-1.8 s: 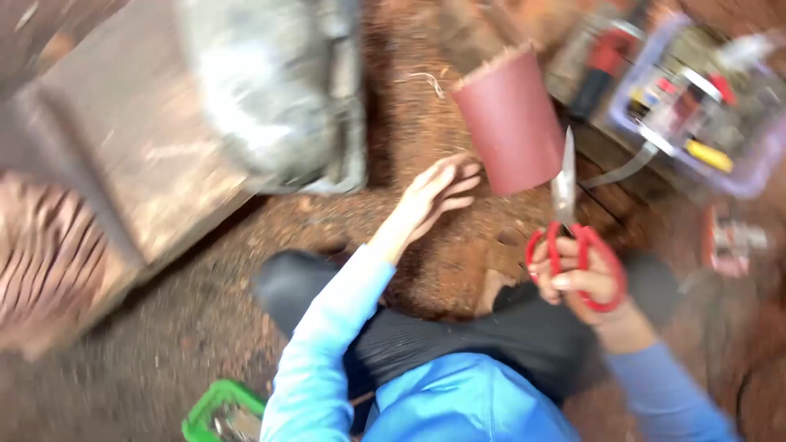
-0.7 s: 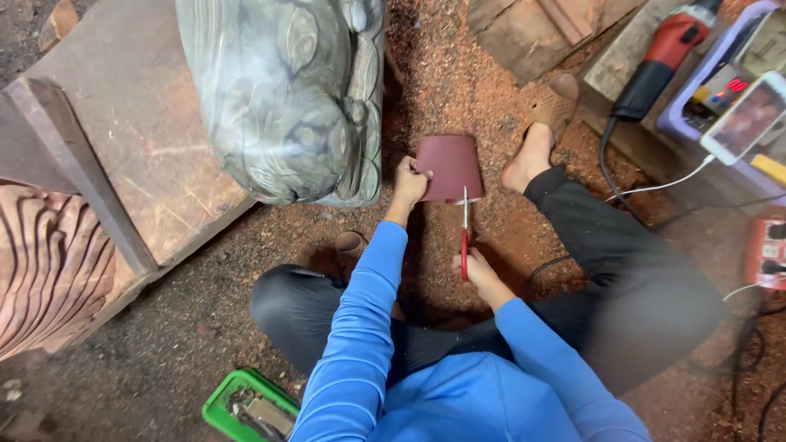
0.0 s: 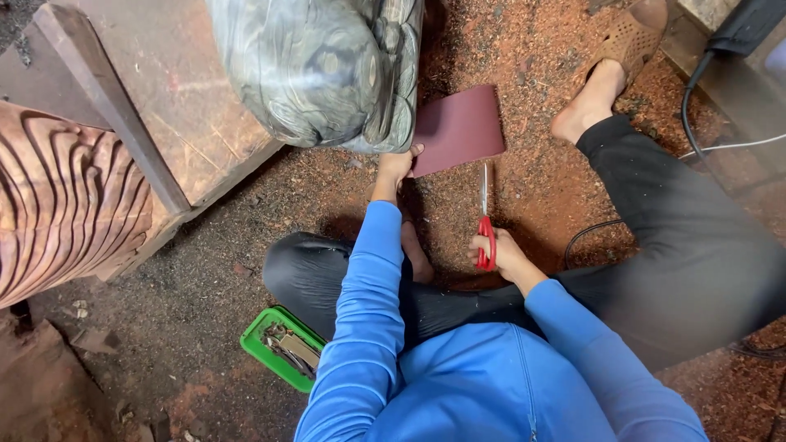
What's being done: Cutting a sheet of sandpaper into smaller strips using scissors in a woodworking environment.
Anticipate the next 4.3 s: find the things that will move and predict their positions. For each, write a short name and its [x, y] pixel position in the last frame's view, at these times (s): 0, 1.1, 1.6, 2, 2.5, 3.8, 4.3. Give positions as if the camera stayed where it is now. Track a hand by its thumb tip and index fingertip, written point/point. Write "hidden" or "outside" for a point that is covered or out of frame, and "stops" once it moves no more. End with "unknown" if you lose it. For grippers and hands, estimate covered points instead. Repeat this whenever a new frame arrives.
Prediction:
red-handled scissors: [485, 221] [469, 196] [469, 197] [512, 186] [519, 192] stops
maroon sandpaper roll: [467, 126] [446, 127] [446, 131] [447, 130] [443, 134] [480, 219] outside
folded maroon sandpaper piece: hidden hidden hidden hidden hidden [445, 240] [411, 190]
left hand: [422, 146]/[404, 144] [374, 157]/[364, 157] [374, 161]/[364, 161] [373, 160]/[362, 162] [370, 168]/[361, 170] [484, 191]/[466, 197] [399, 144]/[393, 150]
right hand: [471, 242]/[475, 239] [461, 221]/[457, 219] [462, 221]/[462, 220] [497, 205]/[508, 205] [463, 167]/[459, 119] [623, 121]/[624, 115] outside

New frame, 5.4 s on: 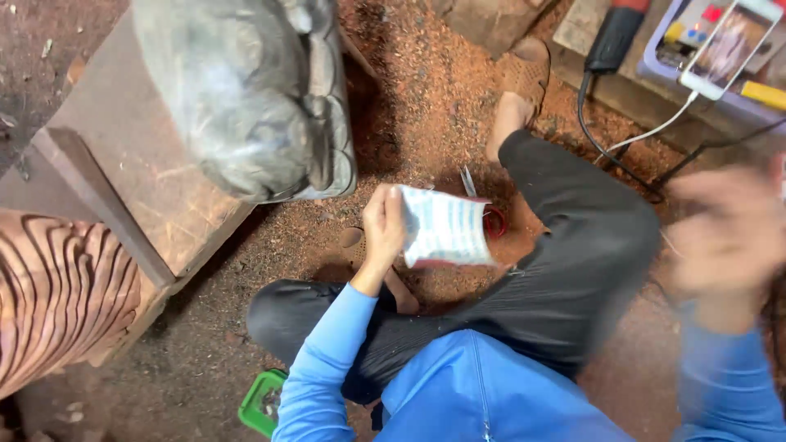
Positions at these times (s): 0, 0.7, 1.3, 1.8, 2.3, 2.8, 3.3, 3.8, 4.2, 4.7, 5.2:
red-handled scissors: [480, 206] [480, 206] [480, 206] [480, 206] [480, 206] [480, 206] [480, 206] [480, 206] [486, 203] [494, 202] [504, 178]
folded maroon sandpaper piece: [445, 228] [447, 247] [490, 201] [506, 168] [492, 182] [473, 143] [488, 153] [470, 134] [420, 97] [418, 89] [404, 75]
left hand: [396, 192]/[405, 202] [388, 205]/[408, 221] [459, 208]/[446, 195] [476, 177]/[464, 176] [476, 197]/[472, 180] [471, 162]/[471, 177] [483, 173]/[474, 188] [461, 163]/[461, 167] [429, 133]/[430, 133] [422, 124]/[423, 128] [409, 108]/[412, 114]
right hand: [693, 225]/[689, 196] [496, 252]/[507, 248] [539, 190]/[552, 191] [553, 164]/[575, 163] [538, 159]/[541, 153] [503, 152]/[528, 109] [489, 179]/[481, 167] [508, 148]/[491, 146] [484, 226]/[502, 207] [489, 212]/[506, 204] [493, 213]/[491, 179]

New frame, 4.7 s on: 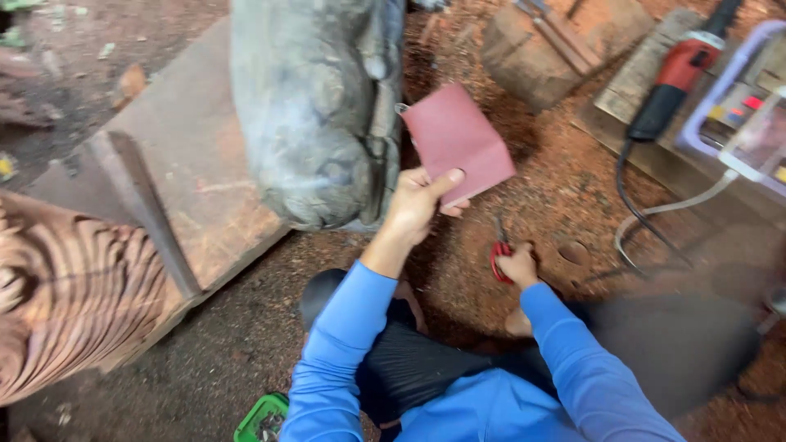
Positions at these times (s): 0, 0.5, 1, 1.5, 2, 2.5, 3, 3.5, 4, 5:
red-handled scissors: [502, 249] [521, 230] [526, 249] [533, 248] [532, 270] [570, 414] [577, 402] stops
folded maroon sandpaper piece: [457, 144] [447, 130] [442, 141] [454, 150] [439, 143] [501, 191] [491, 216] [482, 249] [474, 260] [457, 257]
left hand: [457, 175]/[456, 178] [447, 159]/[448, 165] [441, 169]/[442, 173] [455, 179]/[456, 186] [441, 175]/[439, 177] [492, 215]/[501, 222] [475, 228]/[482, 252] [489, 232]/[459, 203] [484, 225]/[474, 239] [464, 232]/[457, 238]
right hand: [497, 258]/[513, 252] [509, 262]/[508, 229] [532, 291]/[501, 242] [539, 294]/[510, 249] [542, 301]/[513, 286] outside/[574, 397] [516, 244]/[521, 199] [509, 246]/[505, 254] [488, 259]/[502, 272] [489, 273]/[501, 274]

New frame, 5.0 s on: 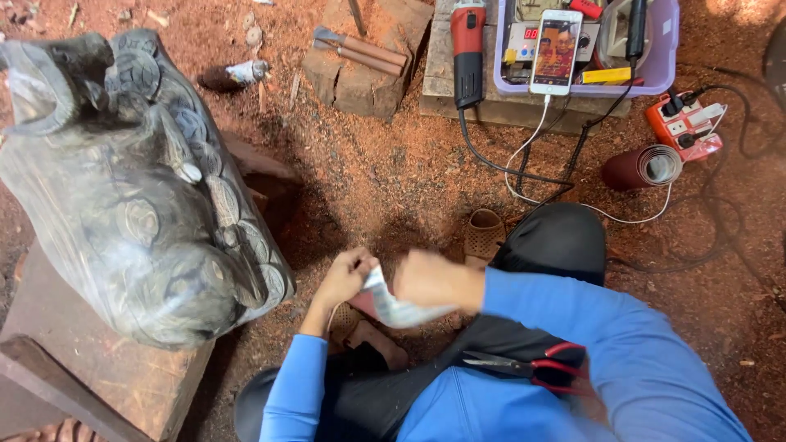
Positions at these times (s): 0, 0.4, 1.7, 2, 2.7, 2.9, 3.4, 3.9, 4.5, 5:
folded maroon sandpaper piece: [373, 290] [340, 275] [371, 244] [373, 231] [393, 237] [388, 236] [375, 249] [384, 254] [379, 252] [376, 258]
curled maroon sandpaper piece: hidden [410, 301] hidden hidden hidden [411, 263] stops
left hand: [370, 264]/[367, 272] [312, 252]/[313, 259] [330, 232]/[347, 229] [326, 239]/[351, 221] [368, 254]/[370, 227] [389, 256]/[368, 223] [378, 255]/[367, 236] [385, 260]/[375, 251] [374, 255]/[371, 248] [370, 256]/[371, 261]
right hand: [407, 289]/[418, 285] [428, 272]/[437, 272] [388, 220]/[397, 217] [392, 210]/[396, 213] [389, 222]/[394, 238] [401, 227]/[390, 221] [395, 224]/[389, 220] [411, 193]/[412, 194] [380, 243]/[392, 246] [385, 246]/[397, 246]

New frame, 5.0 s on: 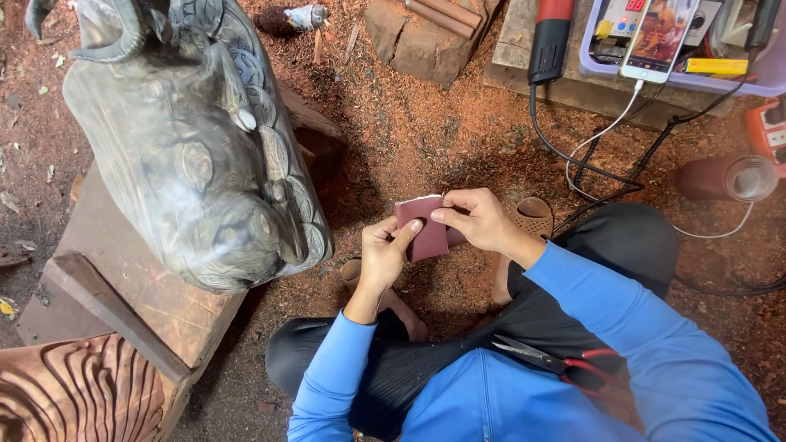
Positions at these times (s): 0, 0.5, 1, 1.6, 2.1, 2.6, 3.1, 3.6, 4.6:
red-handled scissors: [560, 363] [560, 363] [560, 363] [560, 363] [569, 370] [485, 228] [446, 214] stops
folded maroon sandpaper piece: [421, 227] [424, 228] [423, 231] [391, 233] [383, 223] [362, 207] [355, 211] [360, 209] [367, 208]
left hand: [415, 225]/[415, 230] [424, 225]/[421, 234] [427, 223]/[427, 226] [400, 227]/[396, 233] [386, 221]/[385, 215] [368, 202]/[359, 221] [368, 202]/[361, 219] [373, 200]/[368, 214] [380, 200]/[377, 211]
right hand: [433, 217]/[445, 218] [433, 217]/[450, 228] [431, 220]/[445, 227] [505, 279]/[497, 259] [591, 410]/[581, 360] [486, 259]/[483, 222] [449, 238]/[443, 219] stops

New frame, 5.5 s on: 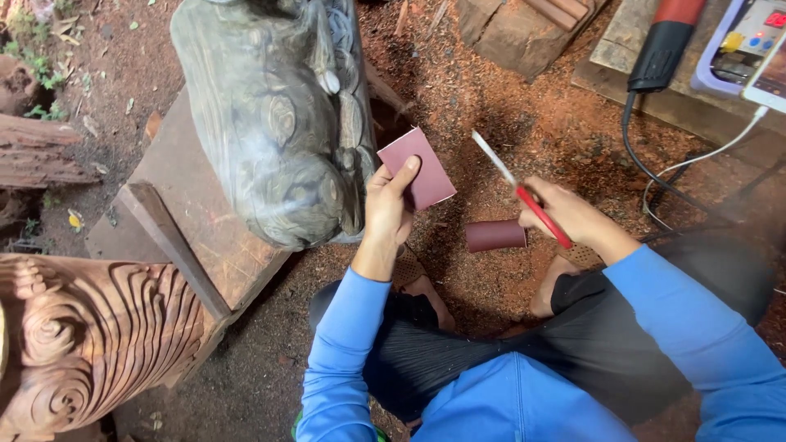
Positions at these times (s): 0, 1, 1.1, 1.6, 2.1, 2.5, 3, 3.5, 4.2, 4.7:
red-handled scissors: [521, 190] [464, 250] [465, 247] [462, 242] [467, 238] [467, 230] [489, 207] [530, 164] [508, 202] [501, 205]
folded maroon sandpaper piece: [416, 168] [387, 150] [391, 154] [403, 156] [408, 151] [414, 149] [411, 146] [467, 186] [427, 125] [445, 130]
left hand: [414, 157]/[412, 161] [377, 141]/[380, 144] [381, 144]/[384, 144] [391, 149]/[392, 150] [397, 145]/[395, 149] [399, 141]/[397, 147] [405, 136]/[394, 137] [481, 185]/[470, 182] [426, 144]/[422, 153] [441, 148]/[438, 148]
right hand: [517, 219]/[524, 195] [457, 278]/[448, 257] [455, 273]/[447, 254] [450, 263]/[447, 249] [456, 264]/[451, 244] [452, 252]/[454, 231] [479, 224]/[475, 206] [501, 194]/[509, 163] [495, 223]/[495, 191] [495, 228]/[493, 199]

